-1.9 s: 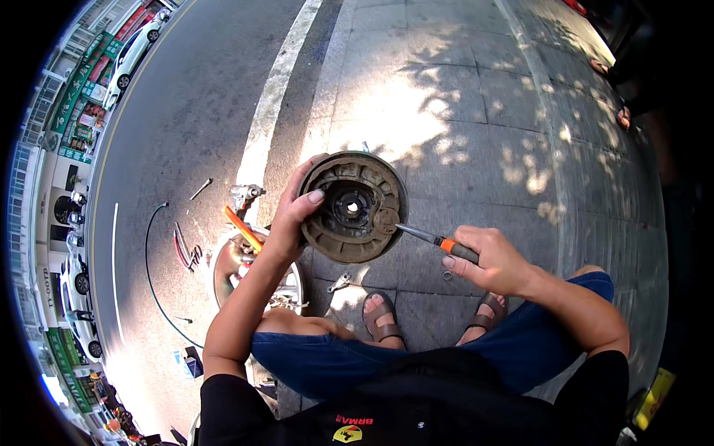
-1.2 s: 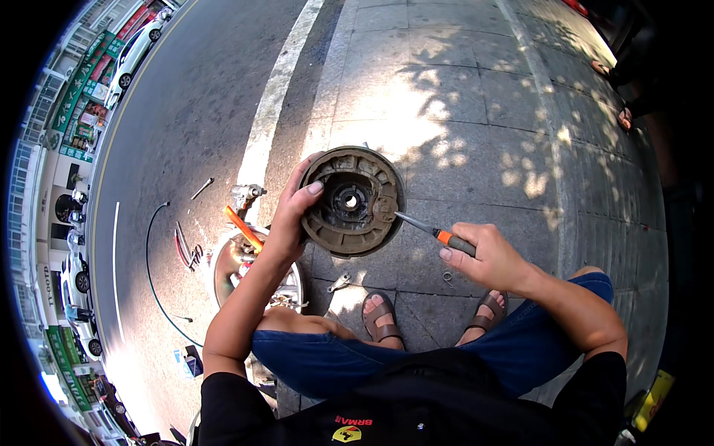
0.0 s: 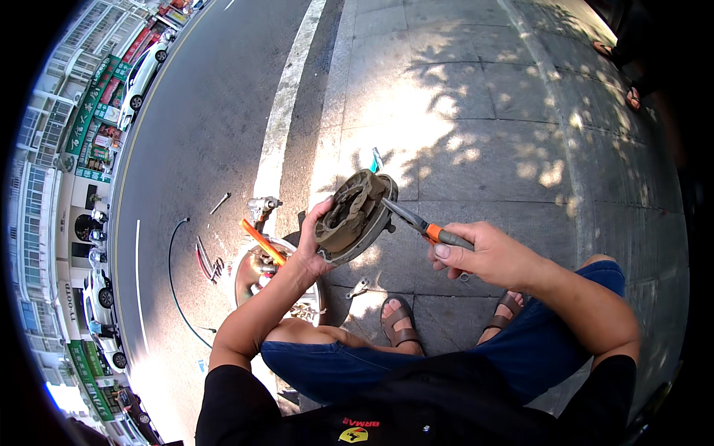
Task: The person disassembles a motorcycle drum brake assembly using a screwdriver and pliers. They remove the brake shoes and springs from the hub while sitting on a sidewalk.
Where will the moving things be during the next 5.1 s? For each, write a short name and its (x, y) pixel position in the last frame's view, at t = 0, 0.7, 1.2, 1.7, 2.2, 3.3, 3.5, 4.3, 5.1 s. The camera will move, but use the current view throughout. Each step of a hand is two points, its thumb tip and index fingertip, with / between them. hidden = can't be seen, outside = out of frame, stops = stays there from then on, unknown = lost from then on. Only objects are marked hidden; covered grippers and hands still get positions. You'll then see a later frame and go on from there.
round drum brake plate with shoes: (355, 216) (353, 224) (345, 197) (345, 192) (352, 176) (358, 167) (357, 164) (354, 176) (388, 266)
orange-handled needle-nose pliers: (427, 229) (421, 222) (429, 216) (425, 207) (416, 190) (418, 172) (419, 171) (421, 177) (429, 238)
left hand: (329, 194)/(361, 201) (330, 202)/(368, 205) (312, 188)/(317, 165) (311, 189)/(312, 163) (321, 179)/(310, 155) (338, 178)/(320, 147) (338, 176)/(319, 143) (334, 187)/(322, 157) (382, 274)/(368, 255)
right hand: (435, 246)/(436, 257) (427, 238)/(426, 252) (436, 236)/(442, 239) (427, 229)/(435, 229) (410, 213)/(425, 225) (412, 192)/(416, 191) (415, 189)/(417, 190) (421, 195)/(424, 193) (434, 242)/(447, 254)

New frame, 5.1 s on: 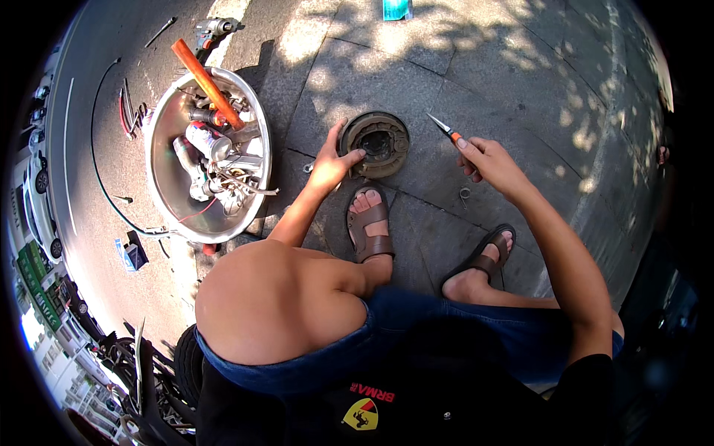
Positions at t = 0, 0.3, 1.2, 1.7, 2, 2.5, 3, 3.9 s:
orange-handled needle-nose pliers: (451, 133) (433, 119) (440, 117) (438, 142) (449, 144) (454, 152) (465, 157) (469, 164)
hammer with orange handle: (210, 87) (210, 87) (197, 78) (235, 104) (222, 109) stops
red, white and blue spray can: (207, 140) (207, 140) (207, 140) (207, 140) (195, 143) (208, 136) (157, 202) hidden
left hand: (363, 153)/(347, 121) (369, 164)/(354, 131) (219, 109)/(212, 103) (257, 126)/(247, 117) (203, 177)/(198, 167) (187, 153)/(177, 138) (170, 209)/(164, 220) (227, 171)/(228, 164)
right hand: (459, 142)/(463, 162) (442, 125)/(446, 142) (445, 125)/(453, 139) (445, 149)/(453, 160) (456, 151)/(463, 162) (460, 160)/(465, 170) (467, 167)/(471, 173) (468, 176)/(472, 179)

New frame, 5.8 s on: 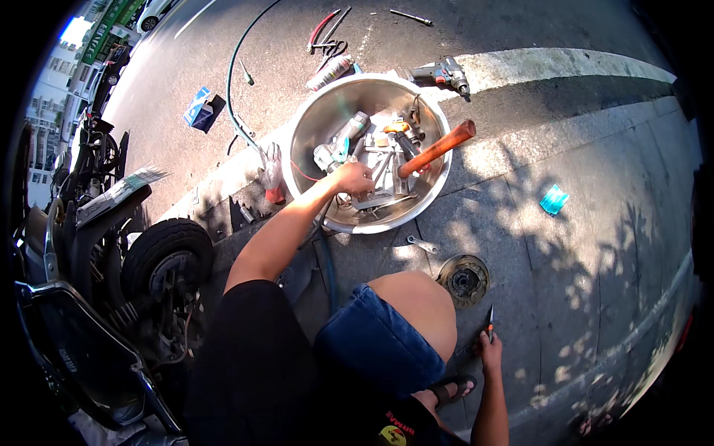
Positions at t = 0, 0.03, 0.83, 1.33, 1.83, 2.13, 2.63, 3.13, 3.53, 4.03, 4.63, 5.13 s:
orange-handled needle-nose pliers: (491, 327) (491, 327) (516, 276) (500, 271) (514, 277) (525, 282) (518, 287) (509, 276) (501, 277) (514, 297) stops
dark steel circlip pliers: hidden hidden hidden hidden hidden (244, 138) (235, 140) (229, 159) (219, 152) (417, 189) (536, 279) (507, 294)
left hand: (373, 190)/(366, 191) (373, 192)/(366, 195) (281, 177)/(286, 176) (250, 173)/(249, 169) (250, 166)/(240, 160) (248, 155)/(240, 150) (241, 153)/(237, 154) (230, 165)/(230, 171) (194, 148)/(197, 152) (387, 171)/(377, 178) (528, 268)/(523, 273) (493, 253)/(488, 241)
right hand: (482, 332)/(481, 336) (482, 332)/(481, 336) (511, 283)/(508, 295) (498, 275)/(498, 286) (517, 283)/(517, 291) (525, 286)/(530, 295) (515, 294)/(521, 305) (504, 280)/(510, 294) (495, 283)/(496, 293) (520, 248)/(520, 246) (537, 283)/(530, 277) (504, 302)/(501, 297)

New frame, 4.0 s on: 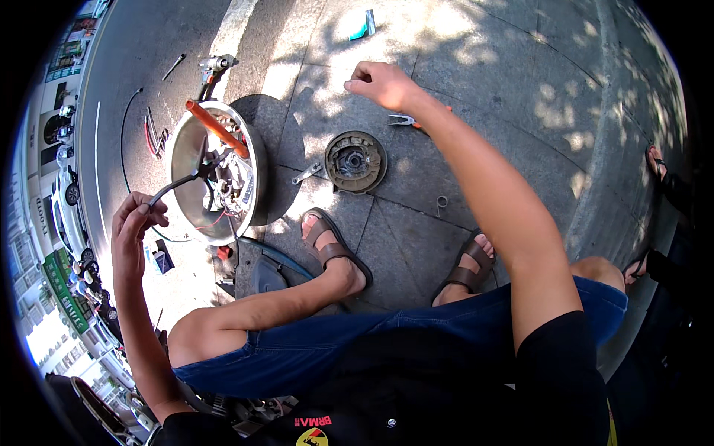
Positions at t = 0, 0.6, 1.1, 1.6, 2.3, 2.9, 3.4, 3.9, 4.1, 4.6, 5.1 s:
round drum brake plate with shoes: (355, 162) (355, 162) (355, 162) (371, 184) (385, 198) (374, 196) (372, 197) (376, 197) stops
dark steel circlip pliers: (201, 172) (380, 87) (403, 126) (406, 155) (414, 136) (415, 194) (408, 202) (405, 200) (399, 199) (390, 191) (390, 192)
left hand: (144, 204)/(155, 208) (331, 97)/(341, 104) (339, 118)/(334, 113) (348, 176)/(349, 164) (371, 193)/(372, 169) (372, 187)/(387, 162) (375, 190)/(387, 162) (386, 196)/(384, 161) stops
right hand: (346, 88)/(357, 84) (390, 89)/(389, 92) (408, 134)/(408, 133) (420, 156)/(420, 159) (429, 144)/(425, 151) (431, 192)/(428, 212) (429, 201)/(423, 219) (424, 194)/(416, 210) (411, 186)/(402, 202) (401, 181)/(402, 192) (406, 188)/(406, 198)

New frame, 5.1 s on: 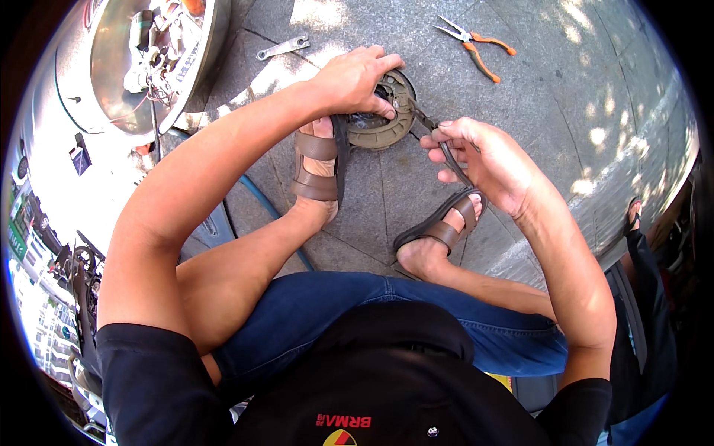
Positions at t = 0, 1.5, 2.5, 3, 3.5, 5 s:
dark steel circlip pliers: (430, 125) (415, 81) (394, 120) (399, 120) stops
left hand: (387, 109)/(401, 63) (388, 78)/(398, 55) (388, 125)/(379, 114) (391, 130)/(375, 117) (395, 122)/(384, 124) (390, 116)/(394, 129)
right hand: (447, 124)/(435, 134) (380, 84)/(416, 86) (410, 150)/(406, 138) (412, 152)/(392, 147) (412, 147)/(387, 147) (414, 133)/(393, 135)

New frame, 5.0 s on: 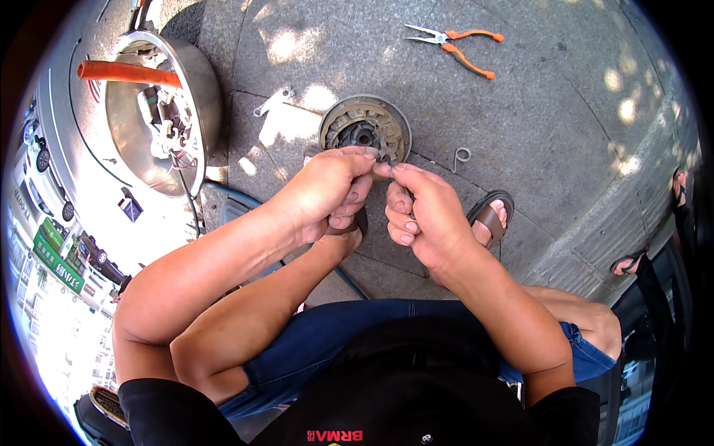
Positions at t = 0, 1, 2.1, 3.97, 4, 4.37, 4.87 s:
dark steel circlip pliers: (384, 158) (386, 150) (379, 167) (430, 111) (455, 100) (427, 102) (467, 87)
left hand: (370, 158)/(376, 170) (379, 148)/(375, 163) (375, 163)/(374, 180) (286, 155)/(296, 147) (287, 155)/(297, 147) (300, 147)/(306, 135) (323, 135)/(328, 119)
right hand: (399, 167)/(381, 172) (398, 150)/(411, 172) (388, 165)/(388, 188) (447, 121)/(453, 118) (450, 114)/(455, 113) stops

